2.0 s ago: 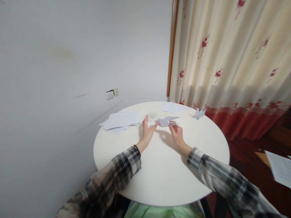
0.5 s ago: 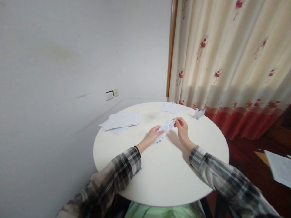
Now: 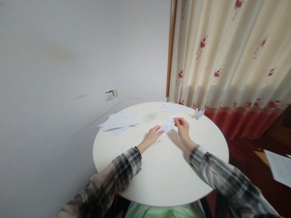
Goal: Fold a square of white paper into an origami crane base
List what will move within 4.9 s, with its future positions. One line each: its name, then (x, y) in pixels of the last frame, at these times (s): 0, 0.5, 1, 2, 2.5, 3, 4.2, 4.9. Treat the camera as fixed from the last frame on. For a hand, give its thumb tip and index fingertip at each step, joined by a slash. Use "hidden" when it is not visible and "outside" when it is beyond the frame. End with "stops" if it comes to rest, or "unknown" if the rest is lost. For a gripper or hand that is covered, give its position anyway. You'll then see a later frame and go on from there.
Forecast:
left hand: (165, 131)/(163, 131) (161, 129)/(160, 127) (167, 133)/(165, 130) (161, 126)/(163, 123) (163, 129)/(164, 123) (162, 128)/(164, 123) (157, 127)/(156, 125) (158, 128)/(162, 126)
right hand: (175, 120)/(174, 120) (169, 122)/(172, 126) (166, 125)/(168, 129) (166, 126)/(166, 129) (167, 126)/(167, 129) (167, 126)/(167, 130) (167, 125)/(170, 124) (163, 129)/(164, 123)

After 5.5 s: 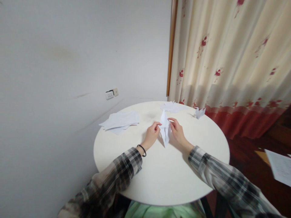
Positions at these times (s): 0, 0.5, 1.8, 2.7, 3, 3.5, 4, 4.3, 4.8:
creased white origami paper: (164, 128) (164, 129) (162, 127) (166, 121) (166, 124) (165, 124) (165, 124) (165, 124) (163, 125)
left hand: (158, 127)/(162, 126) (158, 125)/(160, 125) (157, 129)/(158, 124) (166, 130)/(162, 121) (161, 125)/(162, 124) (162, 127)/(163, 121) (161, 127)/(162, 121) (161, 126)/(163, 121) (157, 125)/(158, 119)
right hand: (170, 124)/(168, 120) (169, 124)/(170, 123) (171, 122)/(169, 124) (167, 125)/(167, 128) stops

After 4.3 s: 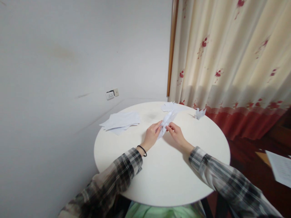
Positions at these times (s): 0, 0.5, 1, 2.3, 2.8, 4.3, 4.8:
left hand: (161, 127)/(163, 122) (157, 125)/(159, 119) (162, 127)/(164, 125) (159, 125)/(161, 121) (156, 124)/(156, 123) (159, 125)/(158, 121) (159, 125)/(160, 123)
right hand: (167, 127)/(166, 131) (167, 126)/(167, 130) (167, 126)/(171, 127) (170, 128)/(171, 126) (170, 127)/(169, 126) (171, 126)/(170, 124) (173, 127)/(170, 126)

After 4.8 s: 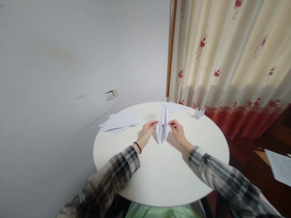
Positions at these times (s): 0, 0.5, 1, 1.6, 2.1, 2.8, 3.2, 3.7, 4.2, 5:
creased white origami paper: (163, 126) (162, 128) (162, 129) (162, 128) (161, 129) (161, 126) (160, 124) (157, 125) (156, 126) (152, 126)
left hand: (158, 124)/(159, 123) (161, 129)/(161, 125) (161, 129)/(160, 123) (160, 128)/(160, 123) (160, 129)/(159, 124) (158, 130)/(159, 120) (154, 127)/(156, 118) (153, 125)/(154, 120) (154, 125)/(154, 122) (151, 123)/(150, 120)
right hand: (171, 126)/(169, 125) (167, 126)/(166, 125) (164, 129)/(164, 124) (165, 130)/(164, 122) (166, 127)/(164, 122) (164, 129)/(162, 123) (162, 130)/(160, 125) (167, 124)/(167, 123) (162, 131)/(163, 130) (164, 129)/(164, 130)

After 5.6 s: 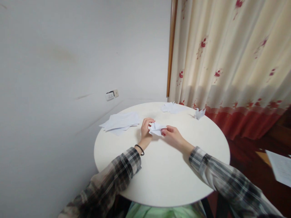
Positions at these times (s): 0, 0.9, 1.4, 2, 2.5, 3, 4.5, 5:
creased white origami paper: (156, 129) (159, 131) (157, 130) (157, 127) (166, 126) (165, 124) (163, 128) (167, 126)
right hand: (163, 131)/(163, 134) (166, 128)/(166, 132) (165, 128)/(165, 133) (166, 129)/(166, 129) (172, 125)/(173, 124) (175, 122)/(176, 123) (175, 126)/(177, 126) (177, 126)/(179, 127)

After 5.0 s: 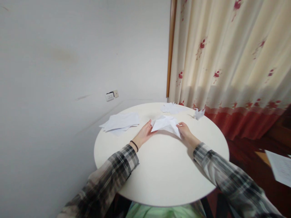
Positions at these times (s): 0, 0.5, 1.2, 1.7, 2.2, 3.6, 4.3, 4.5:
creased white origami paper: (165, 125) (164, 127) (163, 129) (162, 128) (162, 128) (165, 138) stops
left hand: (152, 120)/(156, 122) (154, 127)/(155, 127) (152, 128)/(150, 121) (168, 140)/(165, 132) (165, 135)/(169, 135) (162, 132)/(161, 135) (162, 135)/(159, 128) (162, 133)/(156, 127)
right hand: (176, 126)/(178, 126) (177, 126)/(178, 126) (176, 127)/(177, 127) (176, 126)/(176, 126) (167, 129)/(163, 125) (165, 132)/(162, 132) (164, 134)/(162, 129) (163, 134)/(162, 129)

